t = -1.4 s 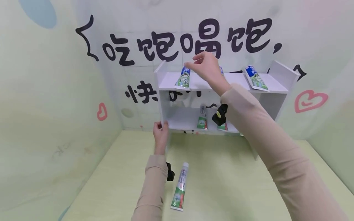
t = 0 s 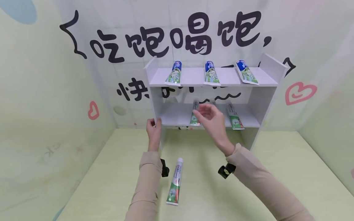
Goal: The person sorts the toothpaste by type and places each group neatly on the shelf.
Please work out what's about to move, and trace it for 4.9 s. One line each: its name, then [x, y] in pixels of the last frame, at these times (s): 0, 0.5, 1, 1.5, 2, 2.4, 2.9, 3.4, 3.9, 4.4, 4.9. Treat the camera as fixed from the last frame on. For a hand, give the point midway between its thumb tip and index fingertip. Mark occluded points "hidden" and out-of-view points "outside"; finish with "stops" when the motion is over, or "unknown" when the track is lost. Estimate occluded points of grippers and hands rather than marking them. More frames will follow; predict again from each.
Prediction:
green and white toothpaste tube: [175, 182] [175, 182] [175, 182] [175, 182] [175, 182] [174, 182] [177, 183] [179, 173] [181, 162] [182, 140] [181, 127]
right hand: [190, 110] [186, 136] [181, 152] [175, 164] [172, 169] [170, 170] [171, 170] [173, 160] [174, 149] [175, 127] [175, 114]

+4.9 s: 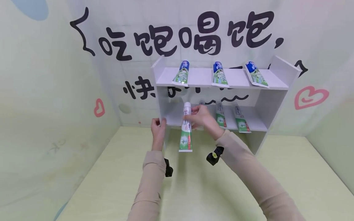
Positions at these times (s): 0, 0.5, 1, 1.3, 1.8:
green and white toothpaste tube: [186, 128] [185, 115] [181, 115] stops
right hand: [181, 114] [180, 103] stops

